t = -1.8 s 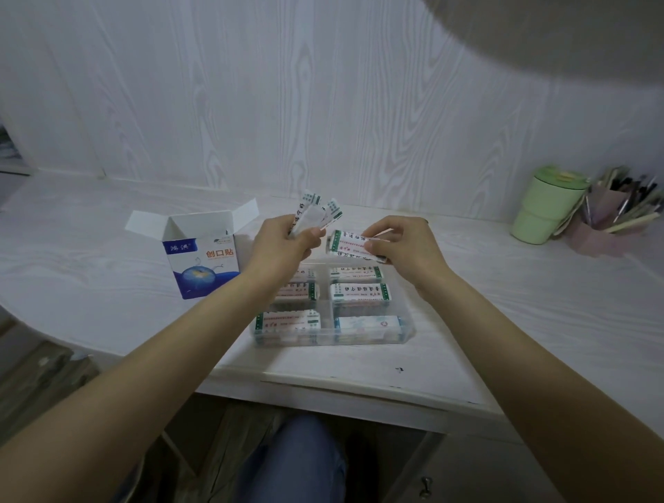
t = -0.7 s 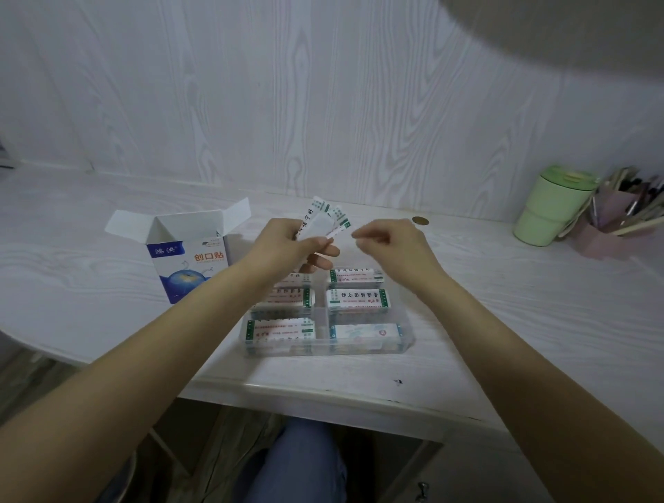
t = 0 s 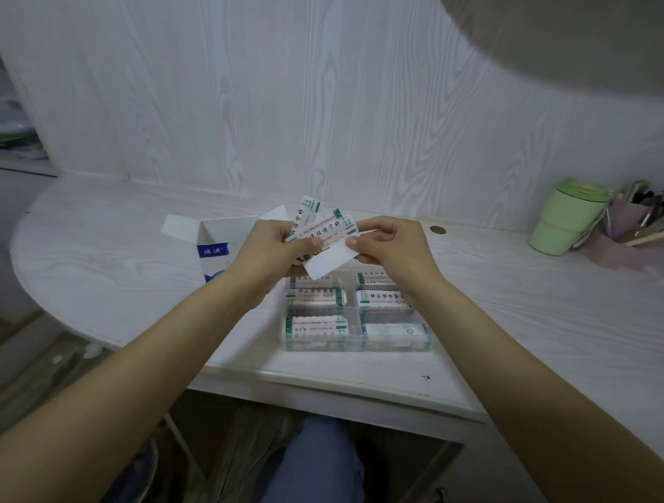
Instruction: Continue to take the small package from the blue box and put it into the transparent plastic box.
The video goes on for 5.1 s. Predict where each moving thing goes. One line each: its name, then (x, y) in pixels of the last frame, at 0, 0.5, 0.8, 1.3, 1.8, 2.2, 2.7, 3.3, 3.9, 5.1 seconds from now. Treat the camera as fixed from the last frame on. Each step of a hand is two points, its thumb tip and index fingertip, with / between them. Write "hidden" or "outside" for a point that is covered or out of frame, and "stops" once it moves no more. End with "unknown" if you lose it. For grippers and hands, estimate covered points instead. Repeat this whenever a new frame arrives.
white and green bandage packet: (332, 258) (322, 260) (311, 273) (312, 279) (304, 279) (314, 281) hidden hidden hidden hidden
white and green bandage packet: (328, 226) (292, 230) (289, 232) (293, 232) (295, 230) (302, 234) (311, 267) (320, 293) (315, 318) (321, 321)
white and green bandage packet: (305, 214) (266, 216) (264, 217) (268, 217) (271, 214) (270, 218) (279, 245) (281, 286) (264, 278) (350, 276)
left hand: (322, 241)/(324, 239) (279, 238)/(286, 229) (278, 240)/(284, 229) (281, 242)/(286, 231) (284, 240)/(289, 228) (290, 247)/(294, 239) (300, 264)/(306, 263) (303, 294)/(311, 297) (270, 277)/(281, 288) (329, 266)/(333, 266)
right hand: (349, 241)/(350, 231) (334, 246)/(335, 249) (327, 265)/(325, 267) (336, 275)/(321, 268) (318, 276)/(310, 271) (330, 223)/(317, 230) (318, 268)/(320, 252) (324, 287)/(326, 277) (321, 305)/(328, 305) (370, 262)/(362, 261)

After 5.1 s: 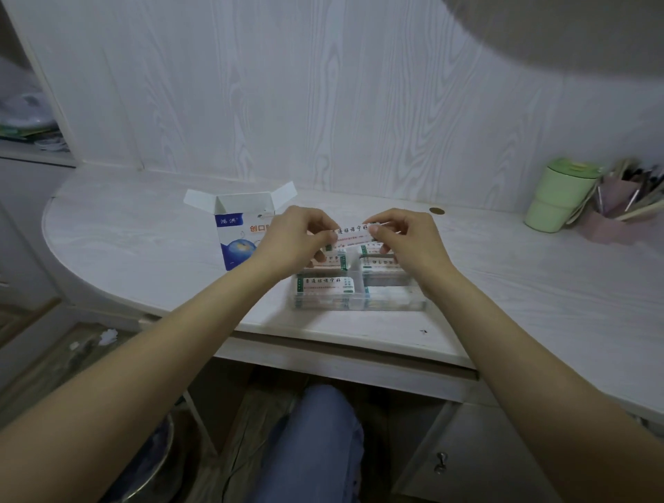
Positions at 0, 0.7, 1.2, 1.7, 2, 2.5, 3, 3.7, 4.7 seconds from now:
white and green bandage packet: (353, 234) (390, 264) (387, 265) stops
white and green bandage packet: hidden hidden hidden hidden hidden hidden hidden (237, 225) (313, 245)
left hand: (334, 230)/(338, 231) (375, 258)/(373, 253) (373, 259)/(366, 257) (338, 210)/(339, 199) (245, 227)/(228, 172) (237, 255)/(214, 203) (235, 269)/(215, 213) (234, 247)/(216, 194) (337, 218)/(326, 242)
right hand: (371, 226)/(364, 226) (407, 256)/(402, 258) (398, 260)/(400, 261) (364, 222)/(364, 226) (266, 205)/(267, 188) (273, 216)/(259, 214) (255, 231)/(259, 231) (257, 214)/(261, 220) (339, 211)/(340, 210)

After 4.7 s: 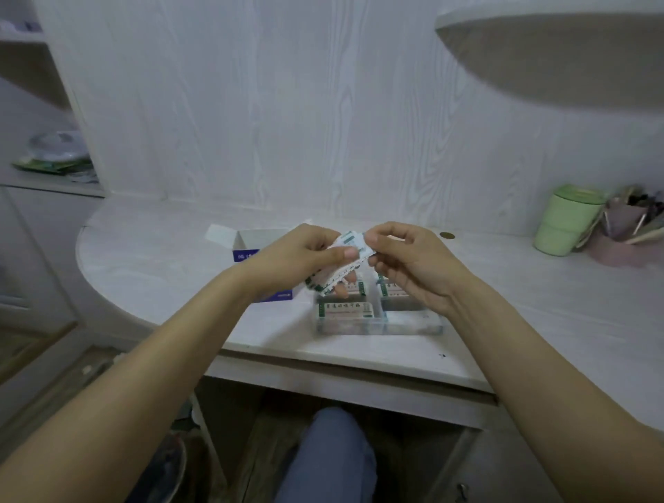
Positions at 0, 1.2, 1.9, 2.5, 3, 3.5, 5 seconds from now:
white and light blue bandage packet: (350, 247) (403, 273) (403, 310) (401, 316) stops
white and green bandage packet: (337, 273) (366, 264) (374, 262) (375, 260) (382, 275) (369, 285) (376, 273)
white and green bandage packets: hidden hidden hidden hidden hidden (367, 256) (364, 243)
left hand: (360, 248)/(349, 270) (371, 260)/(367, 278) (377, 256)/(378, 272) (378, 255)/(381, 270) (402, 289)/(391, 283) (373, 268)/(371, 260) (370, 258)/(372, 252)
right hand: (361, 241)/(362, 241) (433, 275)/(430, 273) (435, 301)/(425, 300) (424, 306)/(413, 309) (387, 274)/(390, 275) (381, 275)/(383, 263) (385, 261)/(390, 247)

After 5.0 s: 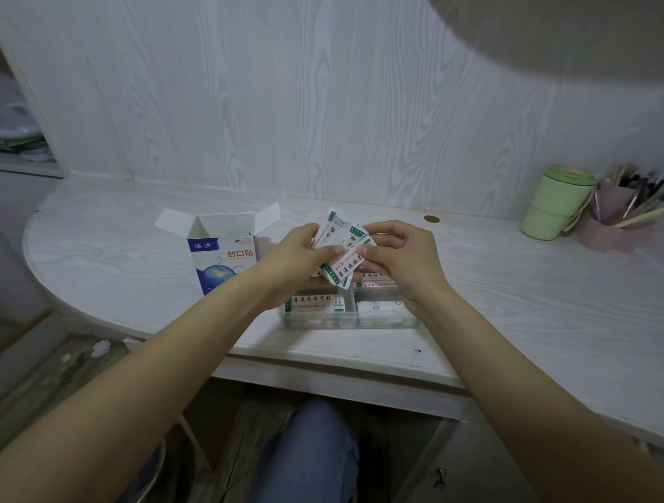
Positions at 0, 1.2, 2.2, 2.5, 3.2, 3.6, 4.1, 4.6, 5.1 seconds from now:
white and green bandage packet: (348, 263) (341, 265) (319, 244) (337, 243) (309, 263) (310, 264) (310, 265) (316, 264) hidden
white and green bandage packet: hidden hidden (287, 219) (282, 224) (304, 234) (306, 231) (307, 235) (310, 229) (300, 245)
white and green bandage packets: (334, 230) (320, 231) (279, 212) (282, 219) (304, 231) (306, 228) (307, 233) (310, 225) (303, 215)
left hand: (341, 247)/(343, 240) (337, 243)/(339, 245) (299, 228)/(300, 229) (286, 233)/(285, 237) (299, 242)/(290, 250) (298, 238)/(294, 244) (300, 243)/(291, 248) (305, 236)/(303, 245) (303, 221)/(319, 241)
right hand: (358, 250)/(363, 235) (352, 247)/(362, 242) (337, 237)/(332, 228) (351, 237)/(348, 231) (323, 259)/(322, 258) (325, 262)/(321, 261) (323, 262)/(317, 260) (324, 244)/(319, 237) (310, 227)/(316, 233)

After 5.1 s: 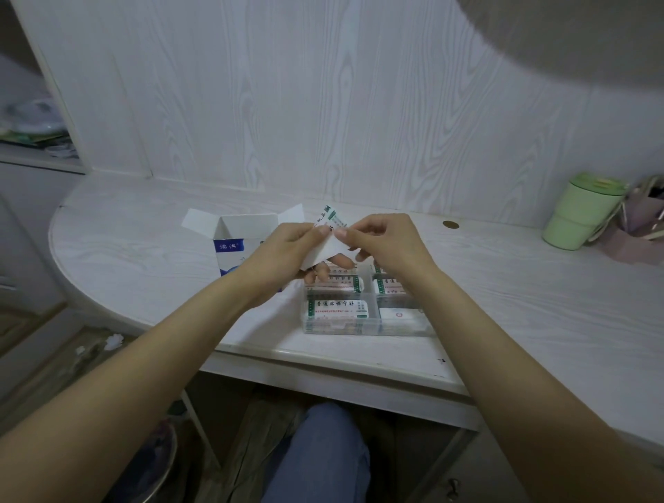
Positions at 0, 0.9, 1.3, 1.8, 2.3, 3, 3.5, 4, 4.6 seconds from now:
white and green bandage packet: (326, 249) (332, 263) (333, 267) hidden hidden hidden hidden hidden hidden
white and green bandage packets: (331, 219) (298, 212) (309, 223) (332, 238) (332, 243) (332, 250) (346, 231) (342, 253) (335, 264)
left hand: (331, 225)/(345, 246) (294, 210)/(303, 229) (309, 216)/(321, 233) (329, 223)/(342, 238) (339, 235)/(346, 244) (333, 239)/(342, 247) (341, 242)/(347, 248) (320, 241)/(333, 241) (306, 250)/(321, 259)
right hand: (336, 231)/(342, 238) (346, 252)/(340, 253) (343, 252)/(338, 251) (341, 233)/(347, 228) (343, 236)/(350, 218) (341, 248)/(344, 239) (349, 233)/(348, 225) (352, 247)/(350, 246) (347, 258)/(344, 255)

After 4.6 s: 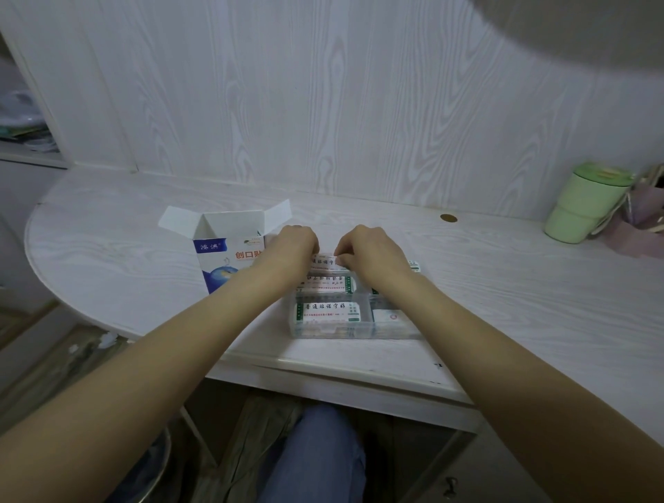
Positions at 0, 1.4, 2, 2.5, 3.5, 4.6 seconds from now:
blue and white bandage box: (228, 251) (228, 251) (227, 262) (223, 272) (223, 272) (190, 237)
white and green bandage packet: hidden hidden hidden hidden (233, 233) (300, 240)
bunch of bandage packets: hidden hidden hidden hidden (230, 233) (296, 243)
left hand: (296, 248)/(311, 257) (309, 234)/(314, 224) (221, 264)/(210, 203) (223, 314)/(206, 246) (225, 272)/(205, 214) (301, 232)/(313, 251)
right hand: (339, 256)/(336, 253) (347, 216)/(327, 215) (263, 225)/(261, 232) (255, 255)/(258, 252) (254, 219)/(258, 216) (317, 237)/(313, 215)

